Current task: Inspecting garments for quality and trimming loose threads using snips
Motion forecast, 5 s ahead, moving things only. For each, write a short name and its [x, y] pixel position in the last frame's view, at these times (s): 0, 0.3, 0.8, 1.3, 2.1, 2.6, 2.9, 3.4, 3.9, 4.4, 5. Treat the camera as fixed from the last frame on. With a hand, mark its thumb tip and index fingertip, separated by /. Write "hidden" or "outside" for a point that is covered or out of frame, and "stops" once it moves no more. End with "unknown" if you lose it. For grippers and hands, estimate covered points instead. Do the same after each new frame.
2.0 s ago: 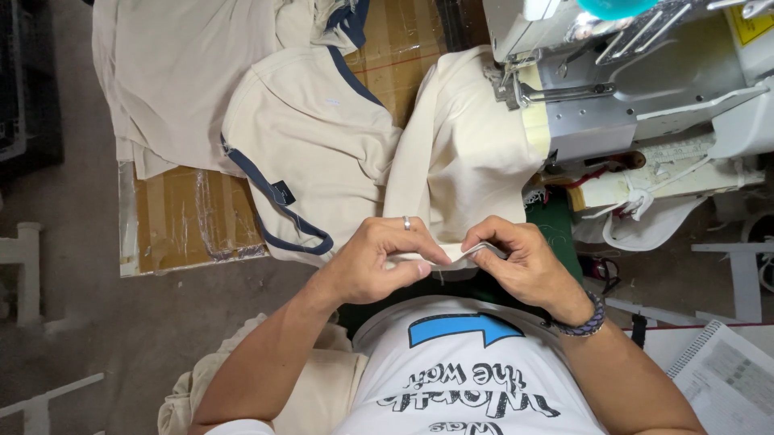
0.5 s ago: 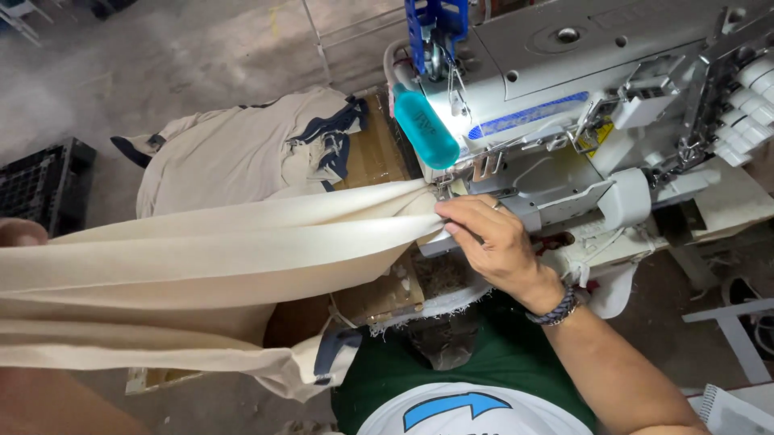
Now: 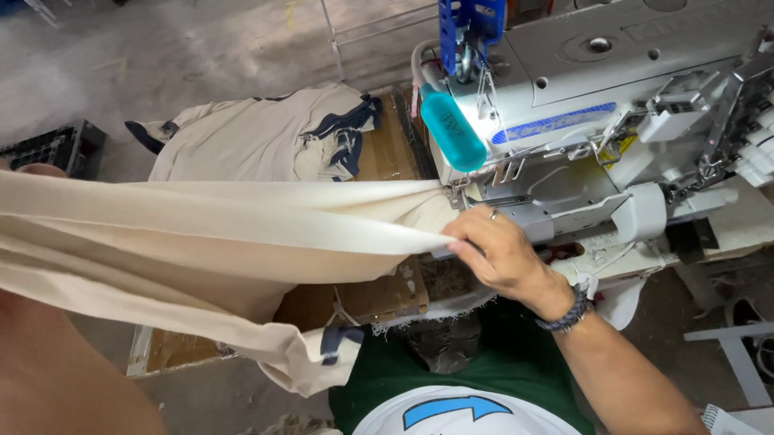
cream T-shirt with navy trim: [230, 260] [265, 265] [330, 254] [361, 243] [370, 268] [364, 254] [367, 259] [377, 266] [369, 263] [372, 273] [298, 244]
right hand: [448, 244]/[446, 244] [452, 283]/[455, 282] [460, 279]/[459, 274] [462, 276]/[458, 269] [460, 274]/[460, 273] [460, 271]/[457, 269] [459, 270]/[459, 269] [461, 274]/[458, 273] [475, 269]/[465, 266] [462, 271]/[461, 267] [461, 260]/[457, 256]

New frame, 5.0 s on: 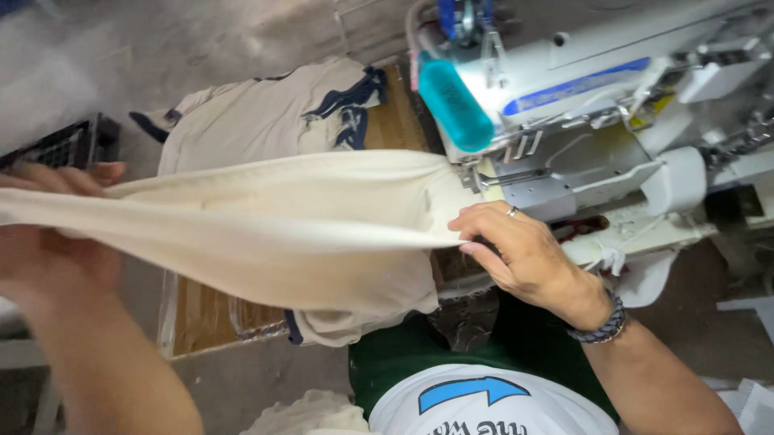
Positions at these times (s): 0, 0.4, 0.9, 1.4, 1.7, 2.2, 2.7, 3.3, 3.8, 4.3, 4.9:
cream T-shirt with navy trim: [290, 236] [280, 252] [293, 246] [327, 261] [348, 267] [373, 266] [385, 257] [380, 278] [346, 249] [358, 247] [354, 243]
left hand: [52, 212]/[57, 215] [32, 218]/[24, 223] [48, 204]/[52, 180] [181, 202]/[191, 210] [270, 217]/[270, 224] [325, 261]/[314, 250] [360, 248]/[352, 245] [428, 258]/[411, 251] [460, 274]/[449, 260] [449, 275]/[453, 213] [463, 257]/[445, 196]
right hand: [462, 242]/[458, 239] [456, 250]/[459, 248] [462, 256]/[460, 255] [466, 266]/[463, 261] [466, 268]/[464, 262] [463, 268]/[466, 259] [462, 264]/[466, 267] [463, 262]/[463, 265] [460, 266]/[461, 264] [487, 254]/[479, 253] [480, 236]/[477, 236]

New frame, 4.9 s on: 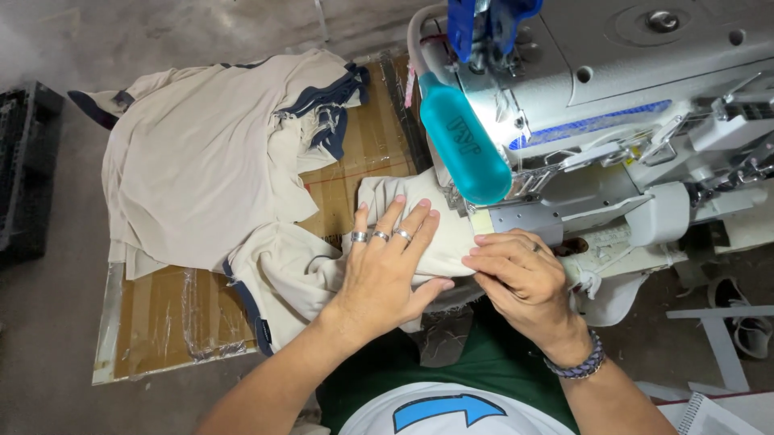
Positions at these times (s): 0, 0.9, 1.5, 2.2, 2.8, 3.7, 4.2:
right hand: [471, 265]/[468, 265] [462, 251]/[463, 250] stops

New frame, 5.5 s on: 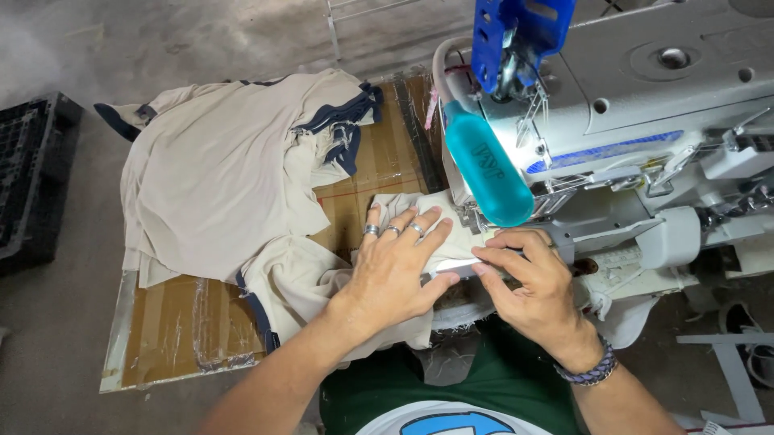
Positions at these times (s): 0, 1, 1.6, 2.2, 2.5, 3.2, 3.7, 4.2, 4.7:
cream T-shirt with navy trim: [339, 280] [352, 296] [364, 303] [366, 304] [361, 303] [438, 360] [481, 377] [538, 361] [490, 368]
left hand: [455, 280]/[448, 226] [433, 349]/[441, 340] [443, 374]/[450, 371] [445, 389]/[445, 386] [445, 393]/[422, 381] [416, 346]/[414, 352] [440, 409]/[434, 390] [409, 361]/[403, 363] [446, 377]/[439, 383]
right hand: [478, 260]/[476, 253] [462, 312]/[447, 300] [462, 334]/[453, 297] [474, 342]/[457, 298] [469, 389]/[478, 393] [521, 353]/[518, 348] [549, 359]/[556, 376] [733, 349]/[739, 360] [604, 364]/[541, 328]

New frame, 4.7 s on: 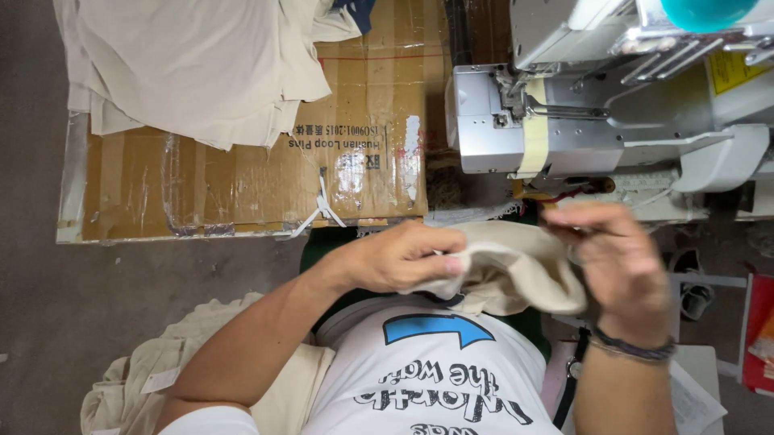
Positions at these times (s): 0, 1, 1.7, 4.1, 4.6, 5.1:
cream T-shirt with navy trim: [508, 266] [536, 271] [504, 286] hidden [575, 225] [293, 209]
left hand: [459, 269]/[446, 275] [439, 256]/[425, 258] [516, 283]/[508, 291] [543, 324]/[559, 298] [469, 246]/[468, 223] [4, 283]/outside
right hand: [646, 272]/[572, 232] [728, 263]/[684, 284] [523, 300]/[525, 301] unknown

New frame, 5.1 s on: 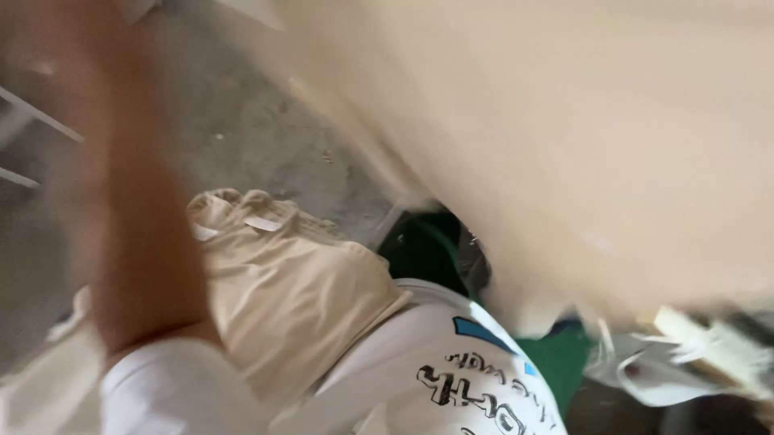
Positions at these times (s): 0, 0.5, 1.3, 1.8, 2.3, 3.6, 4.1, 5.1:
cream T-shirt with navy trim: [544, 145] [232, 297] [430, 236] stops
cream T-shirt with navy trim: [493, 47] [493, 47] [516, 4] outside [499, 116] [459, 82] [545, 116] [559, 110]
left hand: [356, 63]/[373, 42] [309, 241]/[318, 226] [526, 80]/[534, 48] [528, 47]/[544, 51] [430, 68]/[405, 49] unknown

